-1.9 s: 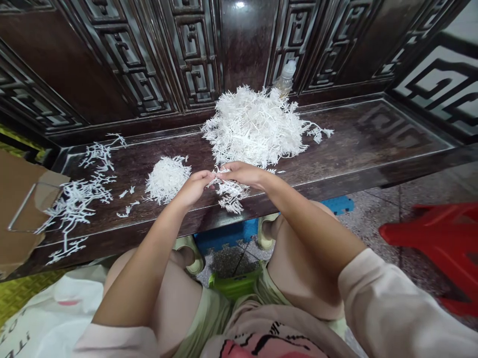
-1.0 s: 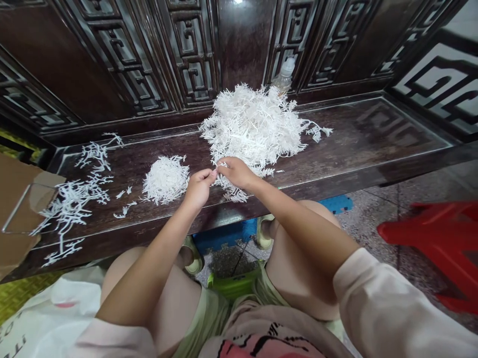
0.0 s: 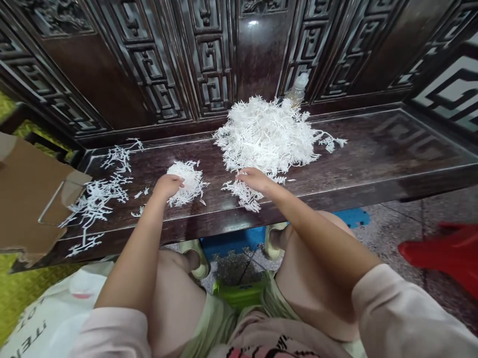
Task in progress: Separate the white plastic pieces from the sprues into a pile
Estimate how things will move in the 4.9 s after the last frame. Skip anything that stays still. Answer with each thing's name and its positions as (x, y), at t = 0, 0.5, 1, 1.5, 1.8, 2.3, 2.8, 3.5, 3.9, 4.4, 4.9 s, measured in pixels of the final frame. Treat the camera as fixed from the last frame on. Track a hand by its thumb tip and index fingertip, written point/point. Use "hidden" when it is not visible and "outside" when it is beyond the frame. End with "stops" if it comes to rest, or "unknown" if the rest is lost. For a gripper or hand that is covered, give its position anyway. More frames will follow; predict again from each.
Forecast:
left hand: (186, 180)/(185, 185) (191, 177)/(179, 170) (189, 183)/(189, 184) (223, 181)/(221, 186) (235, 176)/(230, 187) (234, 183)/(229, 191) (230, 178)/(229, 185) (216, 185)/(219, 181) (229, 184)/(225, 190) (221, 180)/(216, 186) (187, 177)/(187, 179)
right hand: (237, 177)/(238, 181) (237, 176)/(238, 181) (236, 176)/(237, 181) (234, 173)/(237, 177) (234, 169)/(238, 175) (232, 176)/(236, 180) (237, 169)/(239, 171) (230, 175)/(236, 181) (231, 176)/(235, 181) (230, 185)/(232, 190) (241, 177)/(243, 180)

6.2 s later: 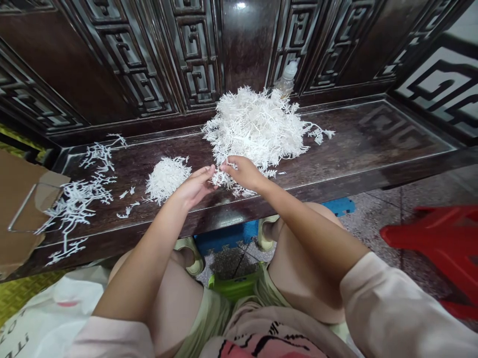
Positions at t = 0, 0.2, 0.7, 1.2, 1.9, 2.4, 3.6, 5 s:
white branched plastic sprue: (230, 181) (227, 182) (234, 191) (234, 189) (230, 183) (231, 178) (233, 168) (234, 169)
left hand: (216, 165)/(215, 171) (213, 164)/(207, 171) (165, 164)/(159, 168) (184, 161)/(184, 162) (221, 177)/(223, 183) (232, 189)/(230, 180) (228, 174)/(226, 182) (239, 178)/(237, 193)
right hand: (220, 166)/(223, 171) (215, 174)/(225, 179) (224, 185)/(230, 189) (222, 179)/(226, 182) (218, 169)/(223, 175) (226, 155)/(227, 165) (236, 154)/(235, 159) (239, 154)/(238, 160)

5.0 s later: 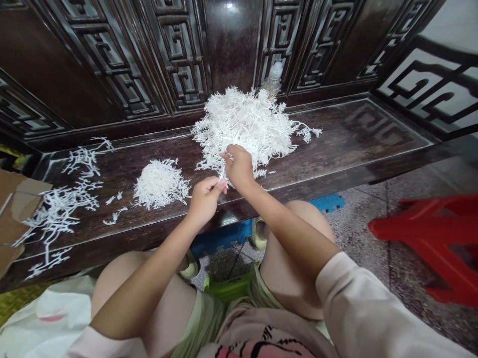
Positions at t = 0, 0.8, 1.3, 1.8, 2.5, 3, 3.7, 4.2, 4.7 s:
white branched plastic sprue: (220, 170) (229, 173) (227, 179) (219, 186) (218, 189) (221, 184) (220, 185) (215, 188) (217, 183)
left hand: (225, 179)/(224, 195) (167, 180)/(161, 187) (161, 181)/(158, 183) (216, 188)/(212, 172) (209, 175)/(206, 183) (204, 171)/(201, 182) (211, 177)/(207, 169) (212, 176)/(203, 172) (211, 171)/(210, 167)
right hand: (225, 155)/(224, 162) (224, 152)/(230, 156) (216, 160)/(224, 164) (211, 169)/(214, 170) (207, 168)/(212, 171) (208, 172)/(212, 173) (208, 170)/(210, 172) (209, 170)/(209, 172) (211, 165)/(208, 168)

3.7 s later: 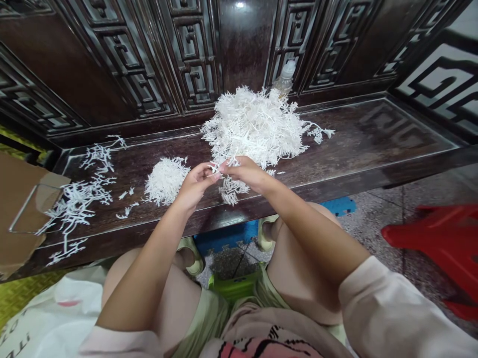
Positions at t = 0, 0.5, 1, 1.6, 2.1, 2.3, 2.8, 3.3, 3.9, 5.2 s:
white branched plastic sprue: (230, 183) (226, 186) (227, 182) (230, 181) (232, 174) (231, 172) (247, 171) (233, 183) (229, 183) (226, 176)
left hand: (221, 176)/(217, 168) (222, 174)/(213, 170) (222, 169)/(221, 165) (224, 171)/(223, 187) (230, 178)/(229, 193) (230, 178)/(226, 194) (214, 170)/(216, 184) (178, 174)/(169, 172) (203, 183)/(203, 177) (223, 179)/(225, 185)
right hand: (219, 168)/(220, 170) (220, 168)/(219, 170) (222, 163)/(219, 166) (225, 165)/(226, 165) (227, 167)/(227, 167) (225, 163)/(224, 165) (246, 152)/(249, 154) (221, 172)/(228, 172) (219, 172)/(221, 170) (218, 167)/(223, 166)

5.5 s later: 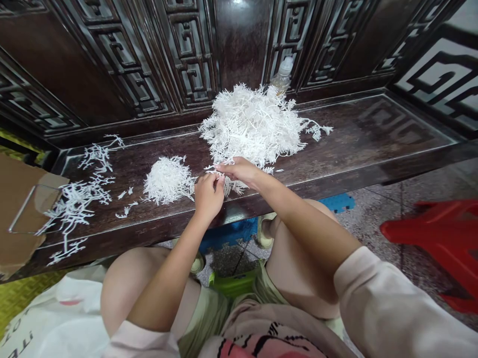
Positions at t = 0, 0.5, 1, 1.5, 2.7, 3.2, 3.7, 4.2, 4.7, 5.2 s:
white branched plastic sprue: (227, 178) (230, 171) (239, 171) hidden (227, 184) (221, 182) (215, 172) (218, 167) (233, 164) (217, 168)
left hand: (223, 178)/(224, 184) (231, 180)/(232, 192) (178, 169)/(173, 174) (180, 174)/(176, 176) (230, 183)/(228, 179) (218, 168)/(219, 175) (210, 168)/(213, 178) (220, 174)/(222, 187) (239, 186)/(240, 200) (214, 173)/(218, 183)
right hand: (216, 167)/(223, 169) (228, 156)/(229, 159) (230, 155)/(236, 151) unknown

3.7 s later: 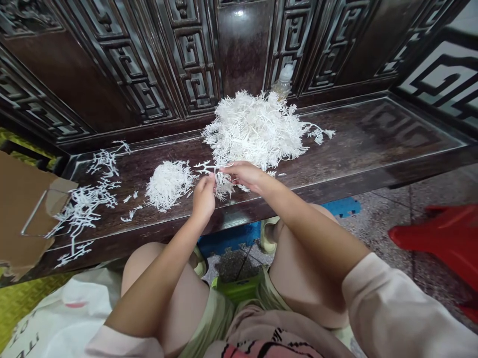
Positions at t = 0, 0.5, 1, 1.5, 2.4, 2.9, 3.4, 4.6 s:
white branched plastic sprue: (217, 177) (221, 172) (235, 168) (220, 173) (218, 175) (225, 174) (223, 179) (221, 176)
left hand: (213, 173)/(215, 182) (222, 179)/(224, 191) (241, 190)/(242, 204) (216, 177)/(220, 187) (225, 179)/(224, 192) (233, 183)/(227, 197) (185, 178)/(179, 184) (228, 180)/(225, 182)
right hand: (218, 170)/(224, 173) (222, 170)/(225, 170) (241, 155)/(242, 156) (221, 174)/(224, 173) (225, 177)/(224, 178) (228, 171)/(227, 171) (227, 171)/(229, 170) (219, 176)/(220, 175)

